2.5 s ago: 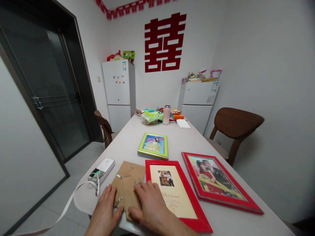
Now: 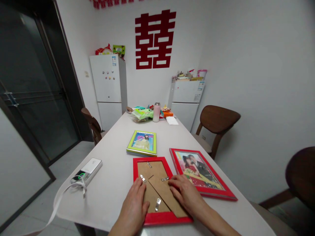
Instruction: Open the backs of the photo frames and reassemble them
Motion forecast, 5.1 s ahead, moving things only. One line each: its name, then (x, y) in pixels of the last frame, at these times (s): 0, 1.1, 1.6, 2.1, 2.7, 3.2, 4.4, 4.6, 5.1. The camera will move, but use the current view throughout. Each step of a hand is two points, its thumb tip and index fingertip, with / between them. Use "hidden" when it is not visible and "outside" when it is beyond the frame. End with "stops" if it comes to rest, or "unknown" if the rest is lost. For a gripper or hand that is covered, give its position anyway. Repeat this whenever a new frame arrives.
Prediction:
red photo frame: (158, 188) (159, 188) (155, 187) (154, 189) (154, 188) (157, 189) (183, 177) (199, 166) (201, 167)
left hand: (145, 202)/(146, 185) (140, 197)/(146, 184) stops
right hand: (171, 186)/(166, 185) (154, 167)/(153, 170) (152, 162)/(152, 164) (143, 178)/(142, 181) (158, 201)/(152, 204) (168, 218)/(158, 219) (188, 183)/(180, 174) (210, 168)/(207, 159) (211, 163)/(208, 158)

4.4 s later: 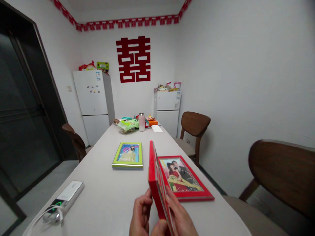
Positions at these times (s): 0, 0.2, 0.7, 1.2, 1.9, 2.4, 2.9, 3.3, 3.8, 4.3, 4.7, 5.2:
red photo frame: (159, 187) (173, 173) (179, 173) (181, 176) stops
lime green photo frame: (128, 154) (128, 154) (128, 154) (128, 154) (124, 179) (109, 197) (132, 211) (133, 210) (138, 209) (137, 205) stops
brown backing board with stand: hidden hidden hidden hidden hidden (108, 196) (129, 210) (131, 208) (136, 207) (135, 204) stops
photo with cream paper insert: (128, 153) (128, 153) (128, 153) (128, 154) (124, 177) hidden hidden hidden hidden hidden hidden hidden
right hand: (167, 192)/(162, 183) (186, 172)/(185, 164) (190, 167)/(188, 162) (136, 170)/(133, 160) (145, 192)/(143, 174) (121, 223)/(120, 190) outside/(135, 211) outside/(135, 215) (151, 199)/(147, 195) (148, 190)/(145, 190) (145, 222)/(141, 203) (147, 223)/(140, 205)

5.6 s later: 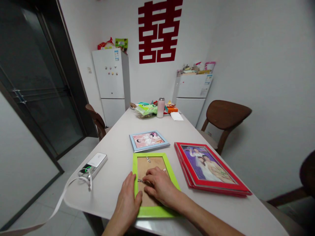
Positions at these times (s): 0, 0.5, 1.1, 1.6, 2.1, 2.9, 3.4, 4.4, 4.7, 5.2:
lime green photo frame: (155, 182) (155, 182) (158, 181) (159, 181) (162, 183) (160, 179) (170, 177) (158, 178) stops
brown backing board with stand: (154, 181) (154, 181) (157, 180) (157, 180) (149, 172) (121, 181) (116, 182) stops
photo with cream paper insert: hidden hidden hidden hidden (166, 161) (166, 161) (156, 172) (136, 172) (145, 169) (153, 164)
left hand: (136, 191)/(135, 175) (135, 193)/(136, 176) (140, 190)/(140, 173) (141, 188)/(139, 173) (138, 172)/(139, 169) (110, 179)/(107, 171) (173, 199)/(166, 173) (118, 170)/(114, 161) (131, 178)/(121, 161) (136, 189)/(133, 165)
right hand: (146, 187)/(144, 183) (142, 176)/(142, 177) (151, 159)/(149, 158) (162, 189)/(159, 177) (157, 179)/(153, 169) (177, 175)/(174, 159) (174, 165)/(175, 149) (154, 175)/(152, 169) (159, 161)/(165, 153) (164, 157)/(160, 155)

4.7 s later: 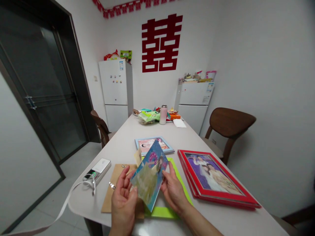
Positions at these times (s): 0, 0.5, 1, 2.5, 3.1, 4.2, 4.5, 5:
brown backing board with stand: (122, 188) (122, 188) (122, 188) (122, 188) (122, 188) (122, 188) (123, 188) (126, 172)
photo with cream paper insert: (150, 176) (158, 171) (150, 174) (166, 185) (165, 182) (161, 184) stops
left hand: (136, 184)/(127, 166) (142, 195)/(139, 171) (136, 181)/(138, 169) (170, 195)/(174, 195) (153, 200)/(151, 183) (140, 207)/(141, 186) (114, 213)/(114, 191) (117, 198)/(118, 179)
right hand: (164, 168)/(169, 160) (168, 164)/(164, 162) (161, 169)/(158, 162) (167, 169)/(161, 168) (167, 166)/(166, 165) (154, 173)/(153, 168) (127, 208)/(129, 188) (140, 195)/(135, 174)

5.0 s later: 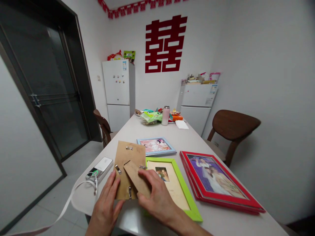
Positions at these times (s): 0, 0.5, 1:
brown backing board with stand: (130, 170) (165, 183) (164, 182)
left hand: (119, 196)/(121, 178) (157, 205)/(156, 185) (165, 213)/(161, 193)
right hand: (143, 194)/(138, 173) (179, 198)/(169, 184) (177, 187)/(171, 181)

